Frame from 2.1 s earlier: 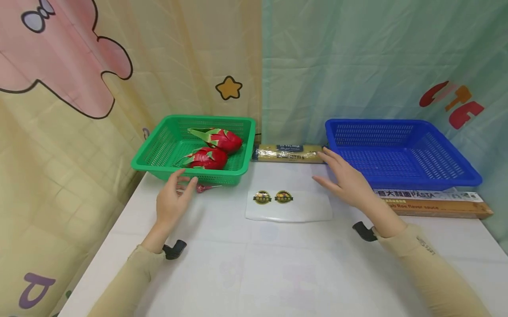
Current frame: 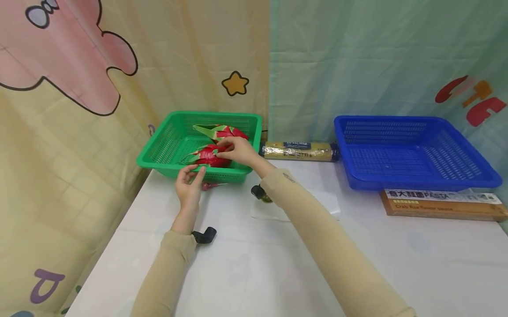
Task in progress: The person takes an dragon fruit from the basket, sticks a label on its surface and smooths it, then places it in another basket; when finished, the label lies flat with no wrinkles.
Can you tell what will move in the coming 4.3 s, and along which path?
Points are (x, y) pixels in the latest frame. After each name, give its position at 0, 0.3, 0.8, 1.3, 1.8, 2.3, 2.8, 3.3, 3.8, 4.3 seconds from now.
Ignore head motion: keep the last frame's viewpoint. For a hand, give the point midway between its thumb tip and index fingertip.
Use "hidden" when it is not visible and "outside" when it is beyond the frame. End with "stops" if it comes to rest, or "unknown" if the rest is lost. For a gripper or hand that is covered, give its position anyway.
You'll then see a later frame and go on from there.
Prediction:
red dragon fruit: (213, 157) (213, 157) (212, 157) (217, 156) (231, 149) (259, 151) (283, 212) (293, 247) (289, 248) (288, 250)
left hand: (197, 166) (197, 166) (197, 167) (197, 167) (197, 166) (208, 162) (273, 220) (285, 245) (278, 239) (277, 245)
right hand: (214, 150) (213, 151) (214, 154) (217, 154) (232, 142) (272, 148) (297, 204) (303, 227) (304, 243) (302, 248)

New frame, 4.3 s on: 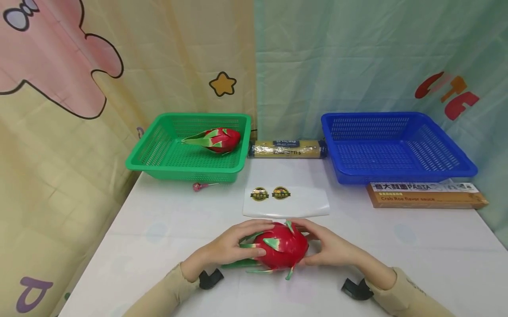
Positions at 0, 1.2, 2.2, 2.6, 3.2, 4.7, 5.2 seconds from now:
red dragon fruit: (279, 247) (277, 246) (277, 246) (277, 246) (277, 246) (274, 235) (274, 230)
round gold and black label: (281, 193) (281, 193) (281, 194) (281, 191) (303, 215) (292, 235) (290, 224)
left hand: (267, 242) (260, 184) (264, 190) (264, 191) (275, 231) (276, 232) (272, 224)
right hand: (292, 243) (289, 180) (282, 190) (285, 188) (308, 211) (291, 231) (291, 217)

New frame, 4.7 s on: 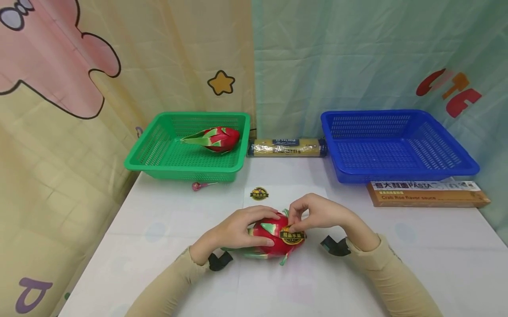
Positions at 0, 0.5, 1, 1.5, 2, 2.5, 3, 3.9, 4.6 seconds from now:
red dragon fruit: (274, 235) (273, 230) (271, 226) (268, 225) (268, 227) (267, 226) (266, 227) (264, 224) (263, 222)
round gold and black label: (292, 235) (289, 224) (284, 217) (278, 219) (279, 225) (277, 223) (276, 222) (273, 220) (270, 217)
left hand: (276, 233) (272, 224) (269, 218) (274, 217) (272, 214) (269, 210) stops
right hand: (291, 232) (291, 217) (279, 208) (273, 210) (273, 210) (273, 210) (274, 206) (272, 210) (269, 207)

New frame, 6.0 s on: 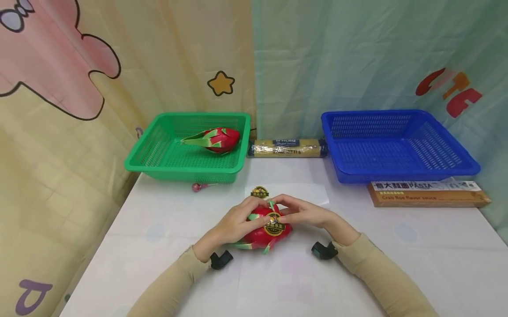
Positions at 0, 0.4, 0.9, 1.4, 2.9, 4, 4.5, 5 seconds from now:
red dragon fruit: (264, 226) (273, 215) (322, 157) (365, 140) (357, 156) stops
round gold and black label: (275, 225) (283, 214) (341, 164) (371, 148) (351, 166) stops
left hand: (268, 214) (273, 197) (279, 165) (340, 167) (279, 169) (209, 114) (209, 124) (210, 131)
right hand: (272, 214) (281, 212) (342, 162) (378, 144) (354, 137) (236, 162) stops

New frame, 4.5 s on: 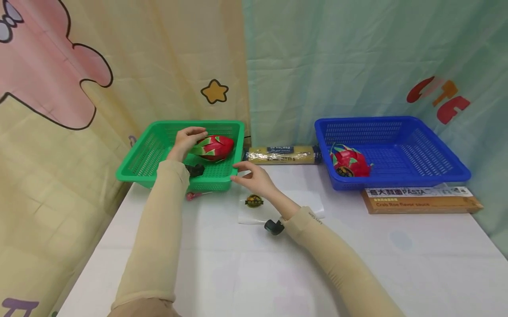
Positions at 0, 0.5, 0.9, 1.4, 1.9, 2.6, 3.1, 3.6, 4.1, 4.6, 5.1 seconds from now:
red dragon fruit: (214, 148) (214, 148) (214, 148) (212, 135) (234, 145) (277, 223) (277, 242) (278, 244) (278, 250) (278, 252) (276, 262)
left hand: (203, 131) (204, 138) (205, 139) (201, 129) (217, 141) (263, 224) (269, 244) (267, 247) (263, 248) (256, 241) (247, 206)
right hand: (230, 172) (229, 172) (230, 172) (229, 172) (258, 152) (291, 222) (293, 242) (288, 240) (288, 245) (288, 244) (286, 210)

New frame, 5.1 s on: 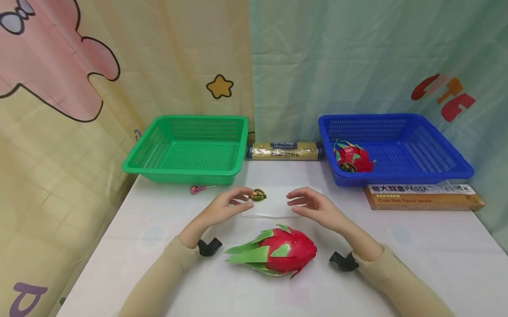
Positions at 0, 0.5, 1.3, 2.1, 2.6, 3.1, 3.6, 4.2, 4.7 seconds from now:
red dragon fruit: (283, 251) (283, 251) (283, 251) (283, 251) (283, 251) (283, 251) (280, 247) (279, 241) (279, 241)
round gold and black label: (257, 195) (257, 195) (257, 195) (257, 196) (260, 192) (283, 207) (292, 239) (291, 236) (289, 235)
left hand: (250, 200) (250, 196) (248, 197) (248, 196) (248, 197) (258, 223) (276, 245) (273, 232) (274, 231)
right hand: (289, 204) (263, 186) (259, 190) (260, 192) (264, 189) (289, 205) (297, 233) (293, 231) (291, 231)

